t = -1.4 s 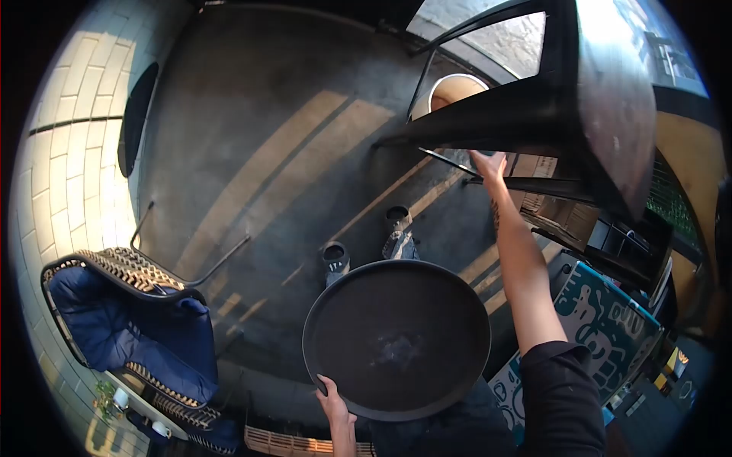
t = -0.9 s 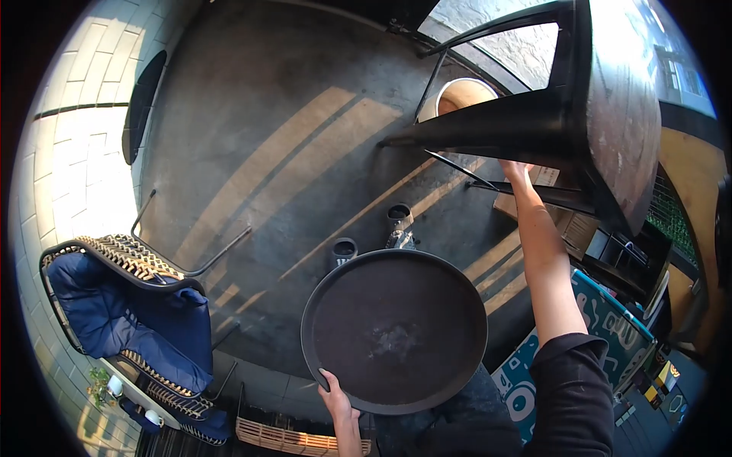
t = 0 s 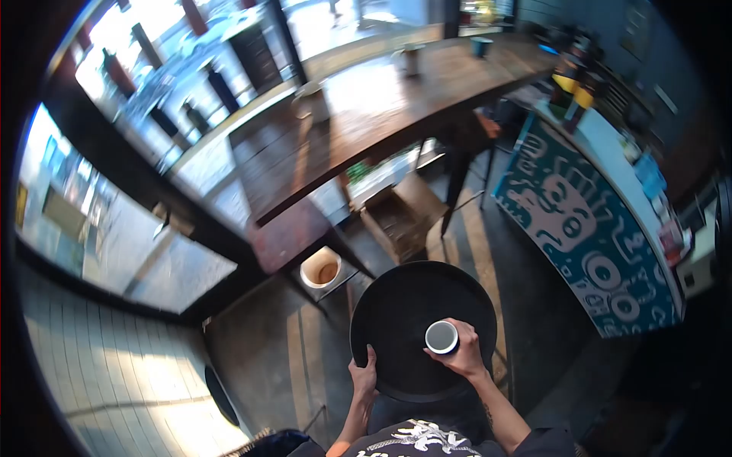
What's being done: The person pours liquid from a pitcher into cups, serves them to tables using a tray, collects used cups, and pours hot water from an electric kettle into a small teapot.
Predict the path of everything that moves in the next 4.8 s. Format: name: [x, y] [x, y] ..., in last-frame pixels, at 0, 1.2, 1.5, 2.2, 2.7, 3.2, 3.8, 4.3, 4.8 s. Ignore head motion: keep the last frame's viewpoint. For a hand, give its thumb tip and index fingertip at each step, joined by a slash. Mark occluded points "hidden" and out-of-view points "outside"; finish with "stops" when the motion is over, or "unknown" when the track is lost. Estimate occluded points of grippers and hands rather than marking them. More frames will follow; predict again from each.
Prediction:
round dark serving tray: [423, 331] [682, 326] [694, 341] hidden hidden [715, 286] [708, 229] [697, 188] [675, 152]
teal cup with white interior: [443, 338] [660, 335] [675, 350] [691, 363] [701, 336] [707, 295] [702, 236] [689, 194] [668, 160]
left hand: [371, 345]/[373, 350] [664, 297]/[659, 300] [677, 318]/[673, 318] [694, 337]/[692, 335] [703, 315]/[699, 315] [706, 280]/[703, 281] [698, 229]/[696, 233] [683, 201]/[681, 204] [662, 165]/[660, 169]
right hand: [428, 351]/[444, 324] [662, 374]/[650, 372] [678, 378]/[673, 375] unknown

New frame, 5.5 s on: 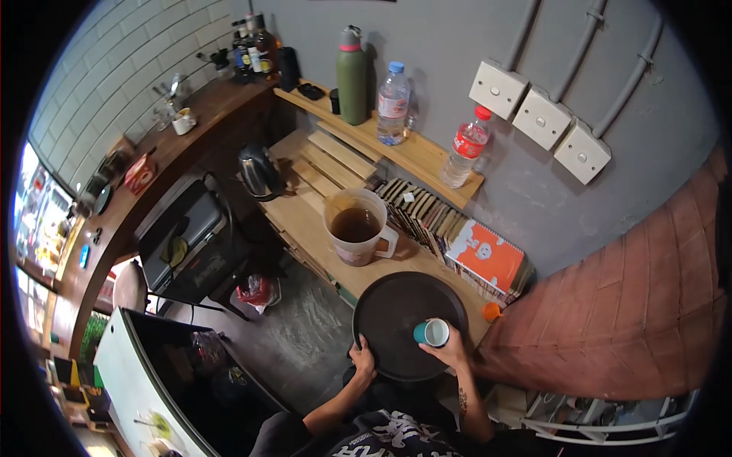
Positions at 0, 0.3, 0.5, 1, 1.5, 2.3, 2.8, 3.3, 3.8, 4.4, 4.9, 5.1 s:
round dark serving tray: [409, 326] [415, 316] [418, 312] [420, 305] stops
teal cup with white interior: [431, 332] [434, 327] [430, 323] [307, 368] outside outside outside outside outside outside hidden hidden
brown ceramic mug: outside outside outside outside outside outside outside outside outside outside [249, 319] [275, 276]
left hand: [361, 335]/[368, 335] [367, 325]/[373, 327] [371, 321]/[369, 323] [303, 397]/[298, 387] outside outside outside outside outside outside/[194, 443] [223, 306]/[246, 301] [252, 258]/[274, 261]
right hand: [421, 345]/[430, 324] [424, 339]/[434, 318] [421, 334]/[428, 312] [305, 391]/[297, 369] outside outside outside outside outside [201, 431]/[193, 416] [374, 273]/[377, 270] [409, 251]/[416, 251]

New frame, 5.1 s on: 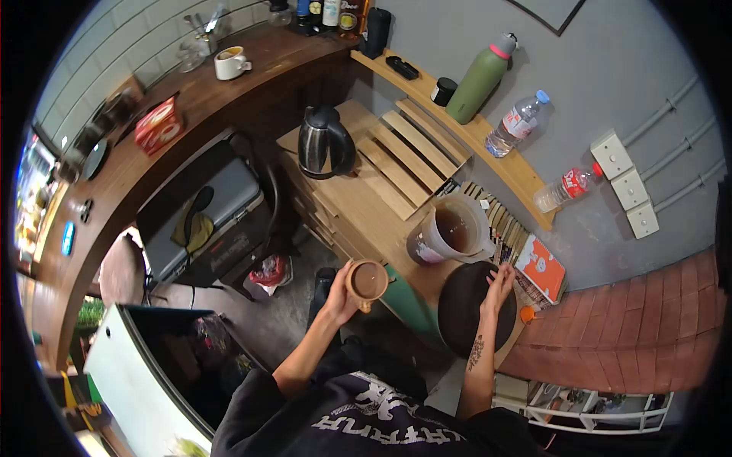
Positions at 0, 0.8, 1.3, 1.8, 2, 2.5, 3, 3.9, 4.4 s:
brown ceramic mug: [367, 281] [385, 203] [373, 198] [357, 200] [353, 201] stops
translucent plastic pitcher: [450, 231] [439, 222] [418, 221] [399, 205] [396, 201] [392, 197] stops
left hand: [343, 261]/[370, 264] [377, 180]/[392, 190] [364, 175]/[381, 186] [346, 180]/[362, 185] [341, 183]/[358, 187] stops
right hand: [504, 265]/[503, 263] [481, 222]/[473, 239] [460, 224]/[461, 235] [434, 196]/[435, 206] [429, 191]/[431, 202] [421, 187]/[425, 198] stops

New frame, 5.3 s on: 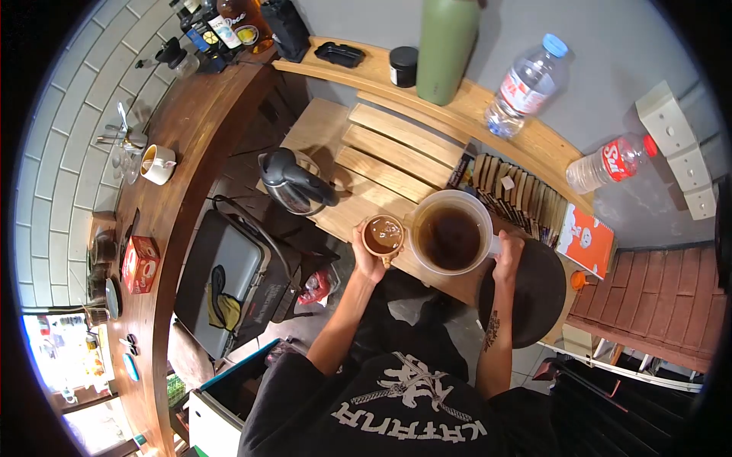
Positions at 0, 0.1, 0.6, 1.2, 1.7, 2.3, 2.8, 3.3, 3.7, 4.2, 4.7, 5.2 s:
round dark serving tray: [523, 291] [523, 291] [523, 291] [523, 291] [523, 291] [524, 295] [520, 306] [539, 365] [556, 416] outside outside outside
brown ceramic mug: [382, 236] [385, 244] [437, 309] [518, 328] [539, 301] [533, 297] [530, 308] [549, 371] [563, 422] outside outside outside
translucent plastic pitcher: [450, 233] [456, 238] [467, 244] [467, 244] [467, 244] [467, 244] [467, 244] [467, 244] hidden hidden hidden hidden
left hand: [356, 221]/[388, 219] [358, 230]/[390, 226] [411, 295]/[447, 289] [512, 303]/[522, 308] [500, 287]/[504, 276] [499, 271]/[509, 259] [496, 277]/[502, 267] [548, 335]/[556, 326] [583, 394]/[587, 390] [586, 454]/[589, 452] outside outside
right hand: [503, 231]/[501, 250] [508, 236]/[505, 254] [529, 254]/[533, 249] [521, 341]/[535, 309] [528, 308]/[551, 290] [547, 329]/[561, 328] [549, 345]/[548, 344] [547, 407]/[543, 408] [541, 451]/[542, 450] outside outside outside

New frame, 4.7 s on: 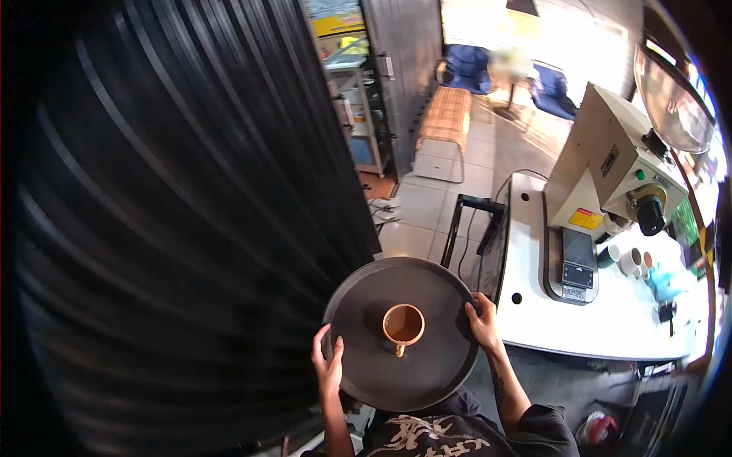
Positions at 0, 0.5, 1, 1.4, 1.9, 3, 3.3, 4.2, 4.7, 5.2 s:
round dark serving tray: [400, 334] [414, 216] [448, 147] [488, 123] [549, 122] [659, 156] [677, 168] [694, 190] [696, 199] [699, 202]
brown ceramic mug: [403, 326] [416, 215] [449, 147] [489, 124] [549, 122] [663, 160] [680, 171] [697, 193] [698, 201] [701, 205]
left hand: [341, 340]/[331, 327] [370, 199]/[369, 191] [418, 129]/[418, 126] [468, 104]/[470, 102] [540, 104]/[542, 104] [652, 140]/[658, 141] [669, 152]/[672, 151] [686, 173]/[687, 172] [689, 178]/[690, 175] [692, 182]/[693, 180]
right hand: [466, 302]/[466, 298] [471, 224]/[472, 221] [489, 166]/[491, 165] [518, 145]/[520, 146] [566, 145]/[566, 146] [670, 180]/[670, 182] [688, 191]/[688, 193] [703, 213]/[704, 214] [711, 224]/[716, 235] [715, 237]/[719, 243]

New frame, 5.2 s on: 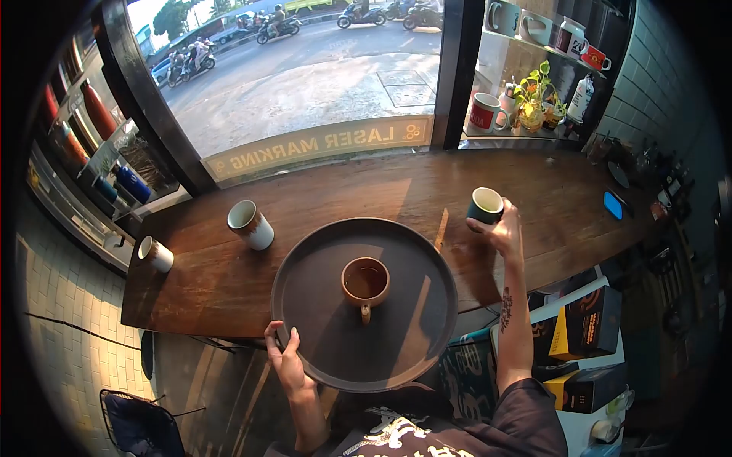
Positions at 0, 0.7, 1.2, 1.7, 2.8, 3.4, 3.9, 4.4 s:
round dark serving tray: [364, 304] [376, 294] [376, 294] [376, 297] [373, 323] [378, 319] [333, 385] [246, 443]
brown ceramic mug: [365, 282] [376, 271] [380, 269] [381, 271] [423, 201] stops
dark green cup with green drink: [485, 208] [503, 225] [503, 228] [503, 228] [503, 228] [503, 225] [427, 314] [219, 437]
left hand: [293, 330]/[281, 321] [306, 324]/[293, 312] [308, 326]/[295, 315] [309, 326]/[295, 312] [304, 363]/[320, 349] [318, 361]/[329, 355] [280, 424]/[292, 414] outside
right hand: [471, 221]/[489, 203] [487, 239]/[515, 207] [411, 294]/[386, 236] [393, 294]/[368, 246] [410, 220]/[439, 176] [487, 234]/[517, 208] [410, 325]/[433, 297] [222, 450]/[210, 428]

